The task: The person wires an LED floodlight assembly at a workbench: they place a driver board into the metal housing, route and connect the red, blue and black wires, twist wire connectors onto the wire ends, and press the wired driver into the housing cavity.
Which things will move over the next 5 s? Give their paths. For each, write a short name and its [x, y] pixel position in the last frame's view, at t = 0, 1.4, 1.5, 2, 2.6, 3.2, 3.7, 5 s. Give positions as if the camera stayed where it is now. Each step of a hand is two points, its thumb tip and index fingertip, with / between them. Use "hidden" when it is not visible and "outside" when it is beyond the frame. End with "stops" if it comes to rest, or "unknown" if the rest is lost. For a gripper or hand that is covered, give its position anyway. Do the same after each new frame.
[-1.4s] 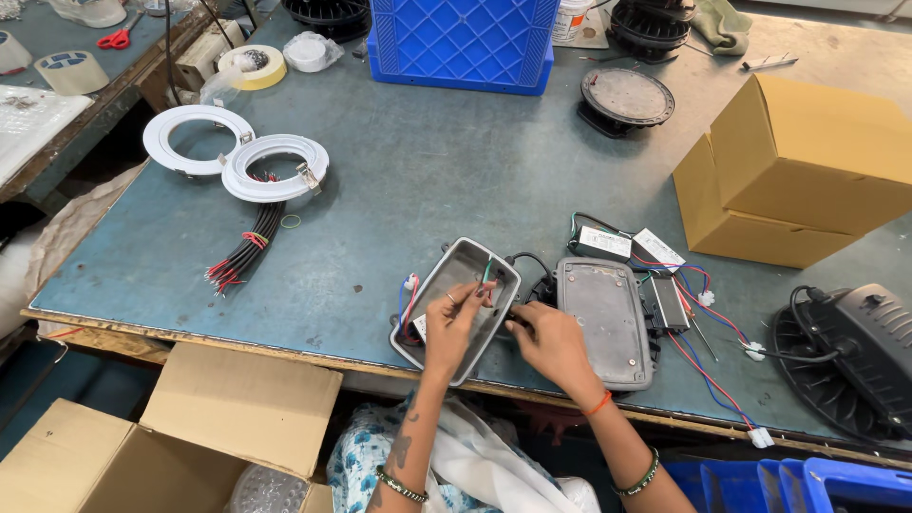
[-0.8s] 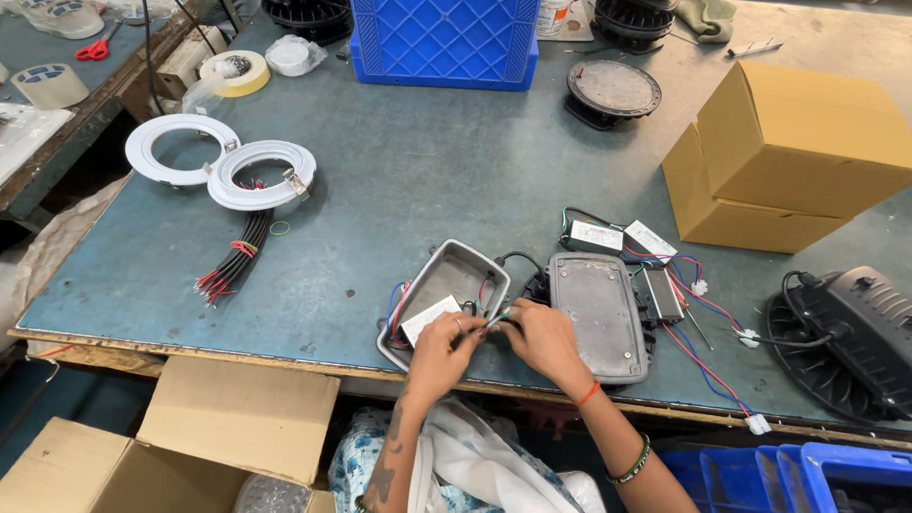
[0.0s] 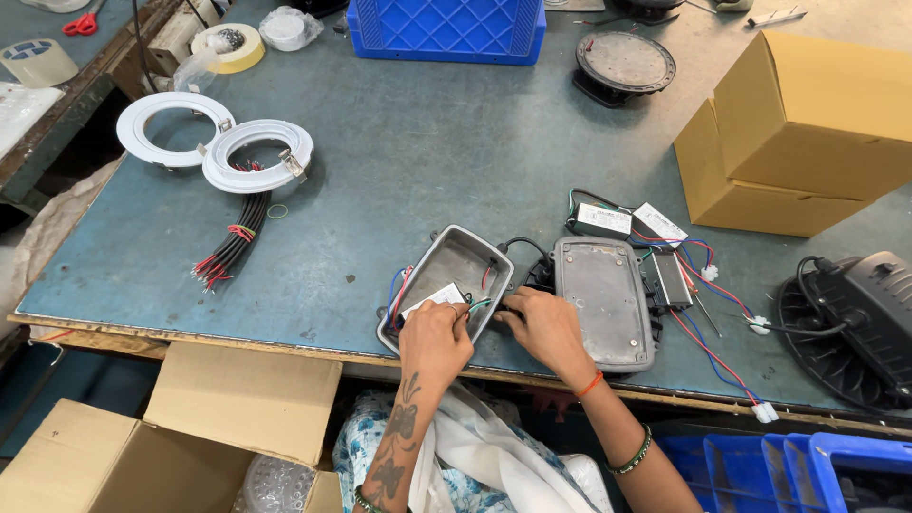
open gray metal housing: [446, 292] [450, 291] [450, 292] [449, 302] [454, 303] [456, 302] [460, 301] [487, 379]
white-labeled LED driver with wires: [433, 304] [439, 301] [439, 301] [445, 312] [444, 320] [446, 322] [449, 327] [471, 413]
left hand: [462, 317]/[467, 308] [471, 324]/[477, 314] [471, 325]/[475, 315] [438, 311]/[448, 302] [468, 343]/[477, 329] [472, 344]/[472, 343] [498, 364]/[474, 379] [428, 317]/[446, 307]
right hand: [498, 316]/[498, 305] [502, 312]/[507, 307] [502, 314]/[505, 306] [502, 323]/[512, 312] [508, 326]/[516, 312] [512, 327]/[521, 314] [519, 328]/[529, 314] [523, 493]/[519, 474]

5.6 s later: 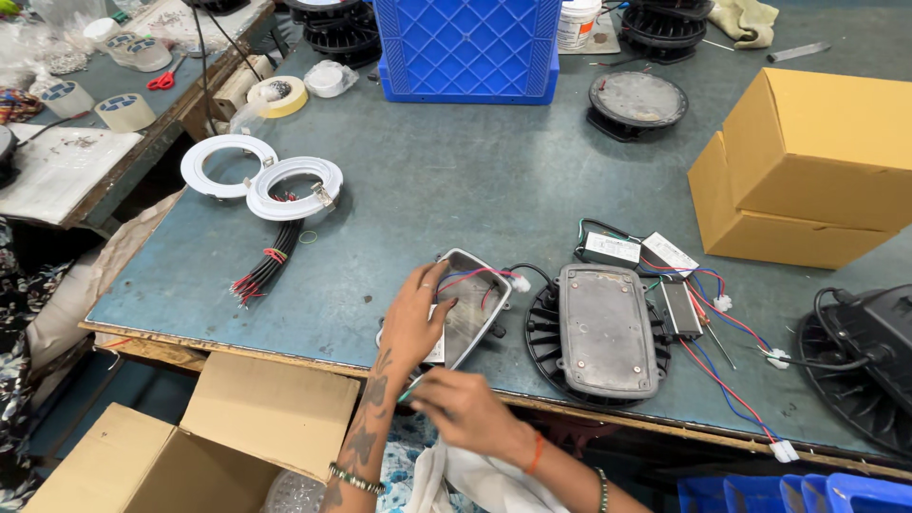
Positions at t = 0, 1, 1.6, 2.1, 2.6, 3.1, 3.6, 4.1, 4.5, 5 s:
open gray metal housing: [446, 313] [389, 331] [388, 323] [410, 317] [437, 320] [444, 324] [451, 317] stops
white-labeled LED driver with wires: [433, 343] [389, 340] [376, 339] [399, 328] [416, 321] [411, 323] [398, 340] [402, 315] [420, 299] [410, 298]
left hand: [451, 300]/[444, 261] [396, 403]/[383, 347] [382, 399]/[378, 373] [429, 346]/[436, 343] [438, 323]/[446, 322] [436, 299]/[445, 302] [374, 317]/[382, 315] [383, 319]/[388, 316] [438, 307]/[443, 309] [431, 307]/[435, 307]
right hand: [420, 407]/[421, 400] [426, 322]/[428, 311] [475, 307]/[473, 296] [464, 341]/[470, 326] [474, 337]/[477, 335] [463, 344]/[469, 331] [416, 337]/[393, 324] [430, 305]/[402, 291] [475, 326]/[478, 314] [448, 284]/[454, 275]

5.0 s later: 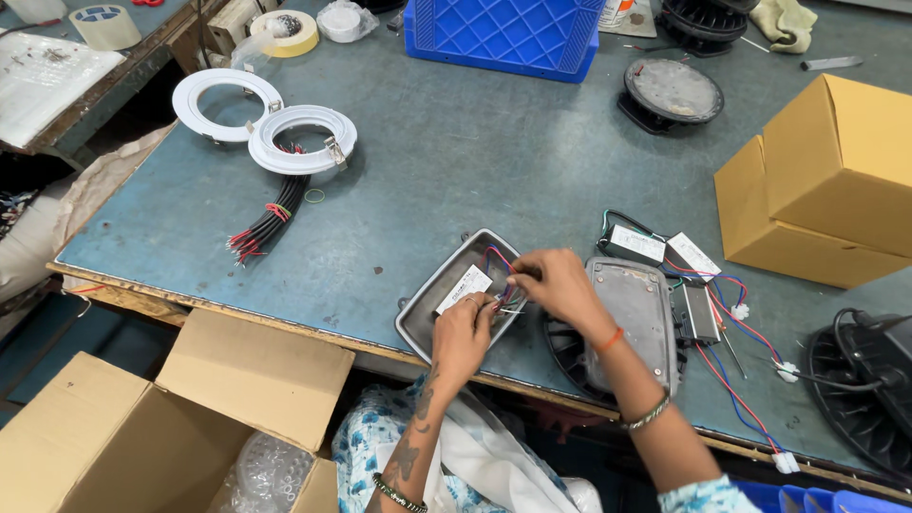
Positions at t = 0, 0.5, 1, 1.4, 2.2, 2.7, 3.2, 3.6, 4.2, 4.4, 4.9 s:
open gray metal housing: [465, 298] [465, 298] [465, 298] [465, 298] [457, 299] [452, 298] [447, 295] [447, 295] [447, 295] [447, 295] [441, 278]
white-labeled LED driver with wires: [463, 289] [434, 267] [432, 276] [442, 284] [447, 290] [446, 286] [446, 284] [446, 288] [444, 288] [445, 270] [440, 249]
left hand: [491, 304]/[492, 303] [461, 278]/[460, 278] [452, 282]/[457, 281] [460, 297]/[461, 295] [469, 306]/[456, 306] [468, 303]/[456, 301] [468, 302]/[456, 298] [463, 302]/[457, 299] [467, 307]/[467, 302] [461, 289]/[460, 288] [454, 270]/[457, 268]
right hand: [510, 278]/[515, 267] [473, 261]/[469, 249] [476, 290]/[468, 280] [505, 302]/[503, 295] [490, 333]/[501, 322] [490, 329]/[498, 320] [492, 339]/[502, 321] [473, 311]/[474, 301] [492, 310]/[489, 298] [491, 314]/[495, 292] [475, 308]/[466, 285]

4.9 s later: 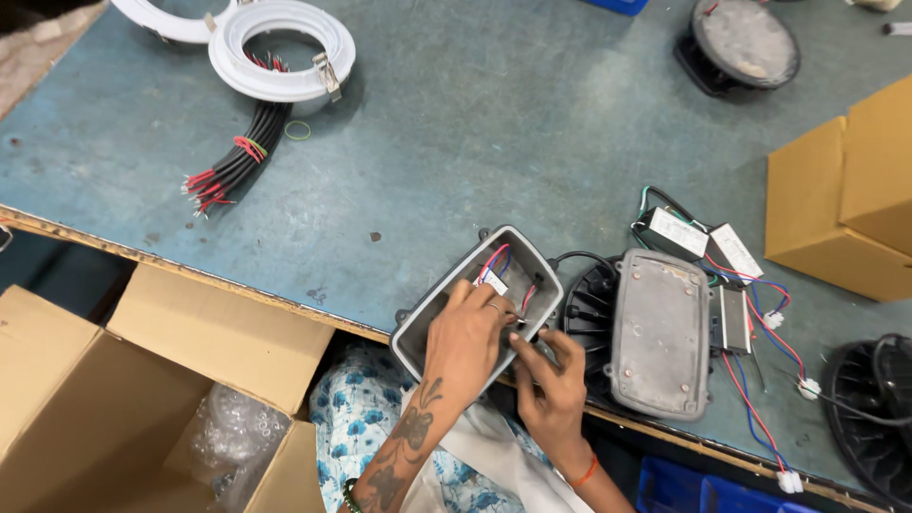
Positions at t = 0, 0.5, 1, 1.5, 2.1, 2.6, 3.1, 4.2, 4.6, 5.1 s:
open gray metal housing: [476, 309] [474, 311] [474, 315] [480, 322] [493, 333] [494, 358] [495, 353] [503, 364] stops
white-labeled LED driver with wires: [486, 286] [481, 277] [479, 274] [485, 289] [489, 323] [490, 345] [512, 354] [523, 357] stops
left hand: [504, 318]/[507, 315] [493, 310]/[497, 302] [493, 316]/[499, 306] [511, 332]/[514, 318] [523, 351]/[526, 335] [532, 374]/[531, 371] [543, 377]/[537, 375] [551, 383]/[548, 381] stops
right hand: [523, 362]/[516, 338] [518, 347]/[508, 321] [517, 352]/[509, 328] [523, 360]/[517, 336] [545, 388]/[565, 346] [554, 411]/[567, 378] [564, 407]/[584, 372] [580, 413]/[584, 396] [584, 418]/[584, 404] [589, 417]/[585, 404]

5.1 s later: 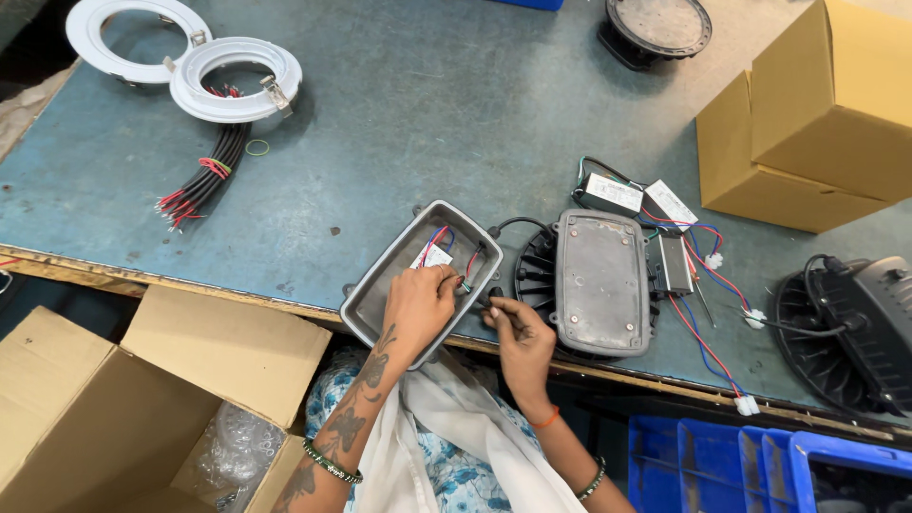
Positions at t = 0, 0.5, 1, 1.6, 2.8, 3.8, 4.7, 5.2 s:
open gray metal housing: [423, 282] [421, 288] [421, 288] [419, 288] [397, 280] [393, 274] [396, 301] [406, 314]
white-labeled LED driver with wires: [430, 262] [426, 268] [426, 268] [422, 271] [406, 260] [394, 270] [409, 283] [400, 302]
left hand: [454, 276]/[454, 281] [456, 283]/[456, 288] [460, 293]/[462, 288] [455, 298]/[453, 295] [422, 293]/[421, 285] [401, 332]/[402, 315] [420, 290]/[410, 280] [407, 297]/[388, 276]
right hand: [496, 310]/[493, 300] [491, 314]/[489, 306] [492, 321]/[491, 306] [487, 322]/[491, 311] [460, 318]/[461, 309] [470, 331]/[465, 324] [479, 361]/[477, 354] [485, 364]/[485, 357]

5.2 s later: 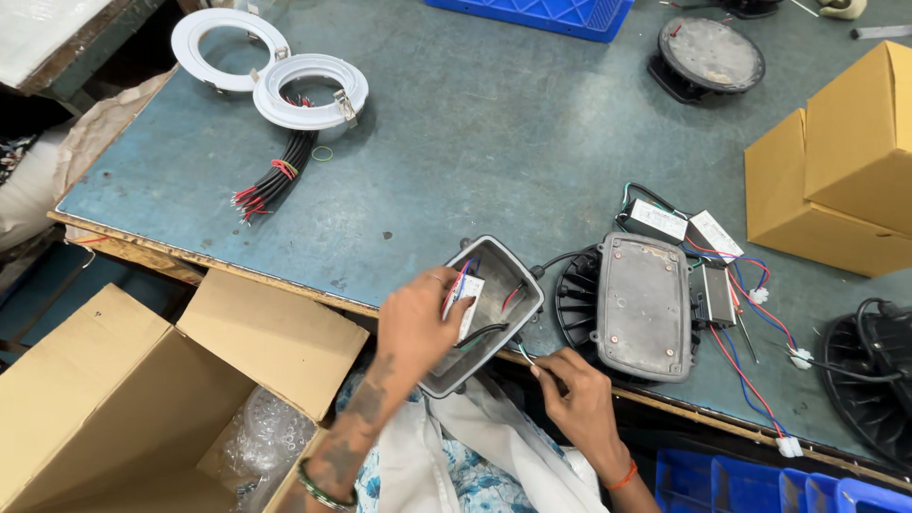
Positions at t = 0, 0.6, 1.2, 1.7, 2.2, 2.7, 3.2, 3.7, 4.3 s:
open gray metal housing: [467, 313] [465, 319] [460, 315] [462, 315] [464, 314] [471, 327] [477, 336] [487, 323] [476, 329]
white-labeled LED driver with wires: [462, 302] [465, 308] [459, 311] [463, 312] [462, 312] [473, 314] [482, 350] [478, 323] [467, 325]
left hand: [469, 298]/[453, 277] [473, 318]/[453, 288] [480, 379]/[468, 362] [459, 375]/[461, 362] [461, 376]/[463, 362] [454, 336]/[482, 323] [470, 337]/[484, 323] [465, 350]/[448, 321] [454, 349]/[448, 313]
right hand: [537, 368]/[536, 362] [571, 372]/[559, 355] [521, 351]/[517, 353] [526, 367]/[523, 364] [525, 370]/[524, 362] [513, 357]/[520, 332] [517, 340]/[524, 333] [531, 318]/[524, 303] [507, 325]/[508, 314]

